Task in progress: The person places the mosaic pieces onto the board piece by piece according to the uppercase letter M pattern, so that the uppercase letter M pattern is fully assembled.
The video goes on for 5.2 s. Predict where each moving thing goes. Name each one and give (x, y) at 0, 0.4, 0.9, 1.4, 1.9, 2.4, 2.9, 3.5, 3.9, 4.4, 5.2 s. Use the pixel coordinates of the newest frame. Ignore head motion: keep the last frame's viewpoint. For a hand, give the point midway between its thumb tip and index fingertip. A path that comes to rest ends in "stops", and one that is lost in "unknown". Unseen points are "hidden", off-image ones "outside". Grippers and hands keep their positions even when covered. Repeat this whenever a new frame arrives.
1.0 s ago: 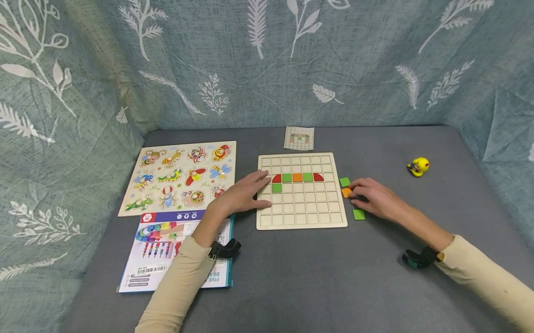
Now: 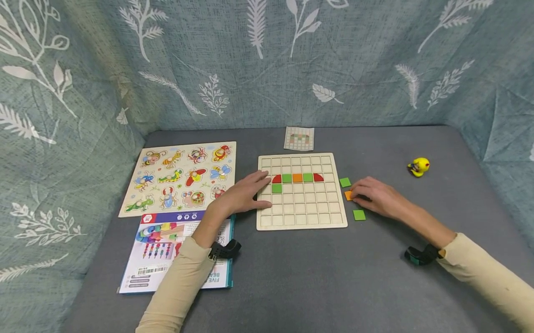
orange square mosaic tile: (349, 195) (345, 192) (336, 190) (321, 193) (299, 195) (286, 195) (277, 198) stops
right hand: (340, 200) (335, 196) (327, 195) (313, 196) (290, 199) (277, 198) (267, 200) (266, 200) (268, 200) (319, 174) (331, 181)

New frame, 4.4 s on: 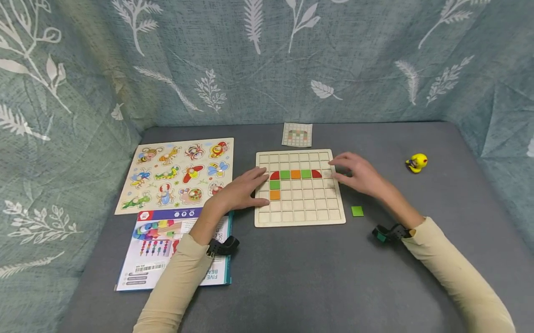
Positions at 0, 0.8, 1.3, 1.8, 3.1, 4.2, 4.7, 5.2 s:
green square mosaic tile: (343, 179) (344, 179) (343, 179) (343, 179) (344, 175) (337, 176) (330, 179) (323, 181)
right hand: (318, 171) (329, 178) (329, 179) (328, 179) (328, 176) (321, 178) (315, 180) (307, 183)

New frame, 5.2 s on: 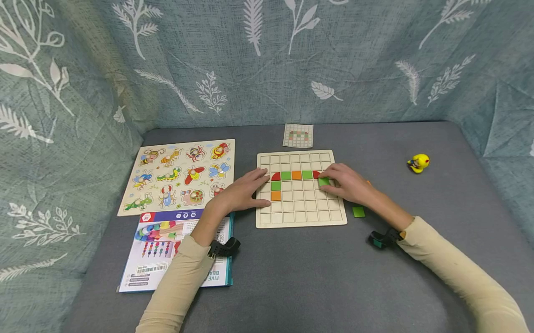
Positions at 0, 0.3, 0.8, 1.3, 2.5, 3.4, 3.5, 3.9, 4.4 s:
right hand: (308, 184) (306, 185) (305, 185) (304, 186) (339, 187) (348, 189) stops

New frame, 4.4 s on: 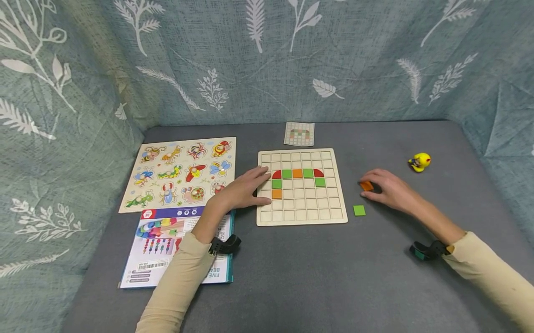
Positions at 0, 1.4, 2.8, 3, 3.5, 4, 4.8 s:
orange square mosaic tile: (366, 186) (366, 189) (344, 187) (341, 188) (330, 189) (322, 192) (321, 192)
right hand: (347, 188) (347, 191) (327, 189) (326, 190) (314, 193) (307, 195) (308, 196)

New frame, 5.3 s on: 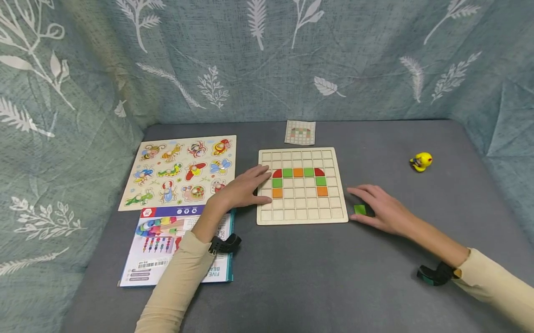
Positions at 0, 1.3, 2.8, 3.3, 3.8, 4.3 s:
green square mosaic tile: (360, 210) (361, 210) (359, 209) (358, 211) (355, 208) (345, 206)
right hand: (336, 203) (350, 216) (348, 214) (347, 214) (345, 211) (335, 208)

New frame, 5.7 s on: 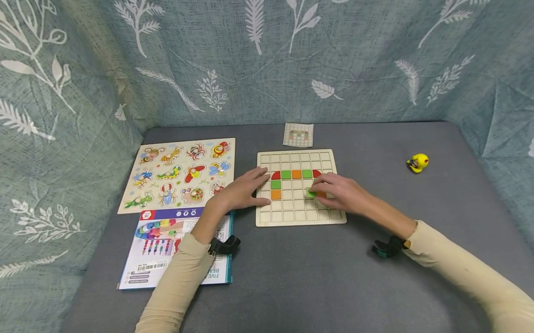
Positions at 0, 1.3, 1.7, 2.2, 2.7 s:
green square mosaic tile: (310, 194) (296, 183) stops
right hand: (301, 196) (285, 186) stops

